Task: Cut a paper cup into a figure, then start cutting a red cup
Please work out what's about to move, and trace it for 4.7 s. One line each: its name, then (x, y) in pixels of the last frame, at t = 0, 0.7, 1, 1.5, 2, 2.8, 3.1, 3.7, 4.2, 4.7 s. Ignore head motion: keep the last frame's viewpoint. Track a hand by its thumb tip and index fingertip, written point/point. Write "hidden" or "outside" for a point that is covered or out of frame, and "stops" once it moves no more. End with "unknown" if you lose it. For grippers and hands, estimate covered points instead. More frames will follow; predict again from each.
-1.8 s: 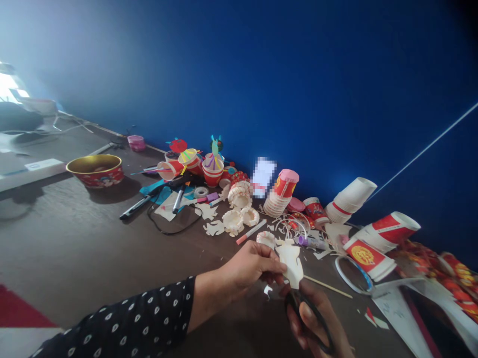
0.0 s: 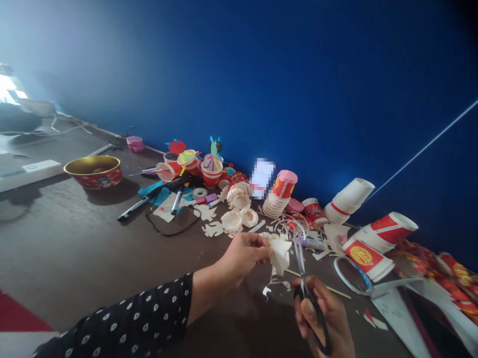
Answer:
white paper cutout figure: (279, 255) (286, 258) (288, 259) (289, 261) (289, 263) (285, 267) (279, 271) (266, 279) (260, 277) (272, 296)
black-handled scissors: (304, 283) (290, 292) (290, 291) (290, 292) (290, 292) (291, 294) (289, 296) (284, 304) (283, 303) (297, 280)
left hand: (275, 252)/(270, 255) (280, 253)/(273, 257) (281, 257)/(275, 259) (285, 259)/(276, 261) (287, 260)/(277, 262) (282, 261)/(276, 263) (275, 264)/(272, 266) (262, 269)/(260, 269) (259, 268)/(257, 265) (277, 283)/(278, 282)
right hand: (299, 297)/(291, 288) (279, 303)/(281, 296) (278, 303)/(282, 296) (280, 302)/(282, 298) (279, 304)/(281, 301) (278, 308)/(281, 307) (277, 311)/(279, 312) (272, 322)/(281, 325) (273, 321)/(280, 319) (284, 290)/(288, 280)

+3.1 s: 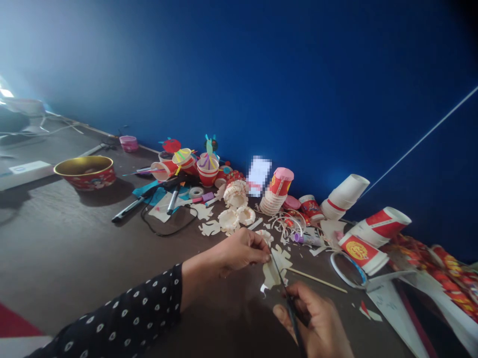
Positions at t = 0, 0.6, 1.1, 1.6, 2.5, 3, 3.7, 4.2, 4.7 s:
white paper cutout figure: (276, 267) (263, 276) (256, 274) (268, 293) (276, 274) (281, 271) (281, 267) (281, 268) (275, 257)
black-handled scissors: (285, 291) (281, 300) (279, 298) (293, 276) (304, 270) (308, 270) (310, 267) stops
left hand: (272, 260)/(268, 263) (258, 266)/(257, 266) (255, 265)/(253, 262) (274, 279)/(275, 278) (274, 268)/(272, 266) (286, 283)/(285, 277) (284, 284)/(284, 277) (288, 283)/(285, 276) (278, 271)/(275, 268)
right hand: (274, 307)/(276, 307) (269, 318)/(278, 321) (270, 316)/(277, 314) (281, 286)/(284, 276) (289, 275)/(293, 266) (291, 276)/(296, 266) (292, 273)/(299, 263) (291, 275)/(300, 263) (294, 272)/(300, 263)

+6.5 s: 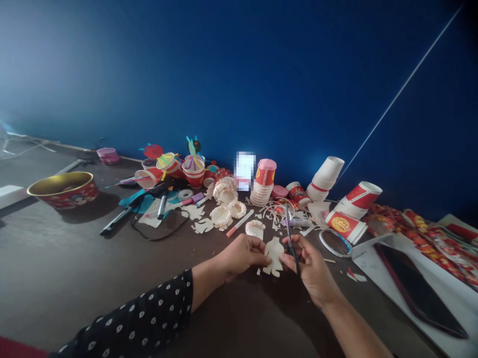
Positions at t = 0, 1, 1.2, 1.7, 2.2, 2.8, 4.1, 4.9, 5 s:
white paper cutout figure: (273, 257) (270, 251) (271, 251) (261, 239) (266, 248) (262, 240) (258, 246) (261, 245) (260, 243)
black-handled scissors: (291, 245) (287, 244) (288, 244) (294, 244) (291, 244) (289, 245) (278, 252) stops
left hand: (277, 263)/(269, 260) (271, 253)/(264, 255) (271, 252)/(265, 254) (260, 234)/(251, 243) (267, 243)/(257, 250) (265, 234)/(258, 240) (263, 234)/(255, 235) (262, 234)/(256, 228) (261, 231)/(254, 228)
right hand: (278, 256)/(285, 244) (275, 258)/(282, 245) (275, 257)/(282, 244) (284, 247)/(289, 241) (284, 249)/(286, 240) (282, 250)/(285, 242) (275, 264)/(274, 260) (277, 266)/(274, 263) (277, 268)/(272, 263)

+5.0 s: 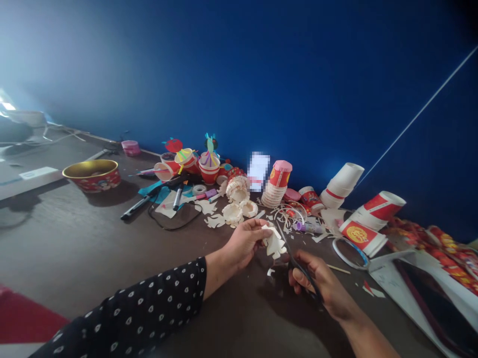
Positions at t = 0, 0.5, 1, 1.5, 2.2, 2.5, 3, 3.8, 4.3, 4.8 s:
left hand: (275, 231)/(268, 227) (276, 230)/(267, 223) (278, 232)/(269, 224) (279, 233)/(270, 225) (279, 233)/(270, 225) (279, 233)/(270, 225) (279, 233)/(270, 225) (281, 237)/(272, 237) (282, 238)/(272, 239) (278, 231)/(270, 237)
right hand: (292, 269)/(285, 265) (291, 272)/(283, 269) (293, 269)/(286, 268) (290, 271)/(284, 267) (291, 272)/(285, 268) (291, 272)/(287, 270) stops

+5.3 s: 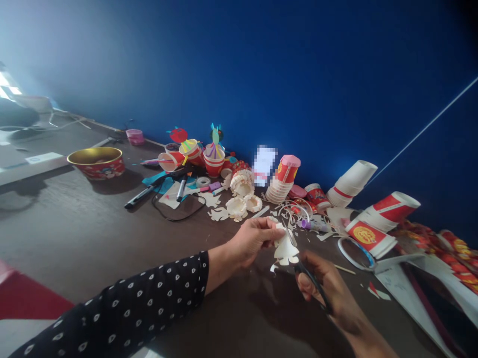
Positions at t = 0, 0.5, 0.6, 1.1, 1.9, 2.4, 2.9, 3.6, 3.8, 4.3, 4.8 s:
white paper cutout figure: (286, 248) (291, 250) (293, 250) (295, 252) (303, 247) (299, 241) (292, 233) (293, 233) (299, 243) (300, 248) (290, 244)
black-handled scissors: (300, 261) (303, 262) (303, 262) (305, 262) (305, 264) (303, 265) (298, 260) (317, 247) (326, 247) (321, 247) (314, 245)
left hand: (288, 231)/(276, 235) (291, 235)/(280, 238) (291, 235)/(280, 238) (291, 235)/(284, 239) (293, 241)/(285, 244) (294, 241)/(285, 245) (295, 242)/(286, 246) (291, 243)/(281, 242) (294, 252)/(284, 250) (299, 249)/(289, 247) (290, 238)/(279, 243)
right hand: (298, 272)/(295, 272) (302, 274)/(301, 277) (301, 274)/(299, 275) (303, 277)/(299, 275) (305, 276)/(297, 270) (303, 278)/(295, 273) (293, 270)/(289, 269) (310, 254)/(307, 246) (308, 254)/(314, 241) (304, 251)/(312, 244) (297, 255)/(305, 245)

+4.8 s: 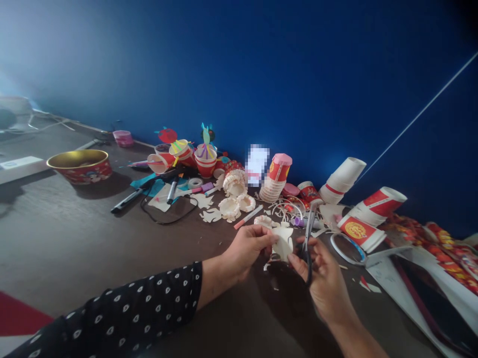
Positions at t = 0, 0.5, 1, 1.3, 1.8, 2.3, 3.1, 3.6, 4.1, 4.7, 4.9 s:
white paper cutout figure: (282, 243) (284, 248) (288, 254) (279, 253) (285, 246) (284, 247) (288, 240) (289, 253) (288, 259) (285, 257) (282, 260)
black-handled scissors: (306, 243) (312, 242) (318, 243) (305, 246) (314, 243) (313, 243) (318, 242) (317, 242) (314, 242) (312, 243) (309, 244)
left hand: (282, 237)/(272, 242) (279, 235)/(274, 239) (285, 244)/(276, 247) (281, 235)/(275, 241) (281, 238)/(277, 245) (277, 229)/(274, 237) (281, 237)/(274, 247) (290, 248)/(285, 254) (287, 250)/(281, 257) (286, 248)/(280, 251) (289, 246)/(280, 251)
right hand: (290, 253)/(298, 243) (293, 252)/(302, 241) (300, 249)/(308, 239) (288, 258)/(296, 245) (294, 253)/(304, 241) (294, 252)/(304, 240) (300, 247)/(309, 238) (297, 250)/(307, 239) (296, 251)/(305, 239) (294, 252)/(302, 242) (293, 252)/(299, 242)

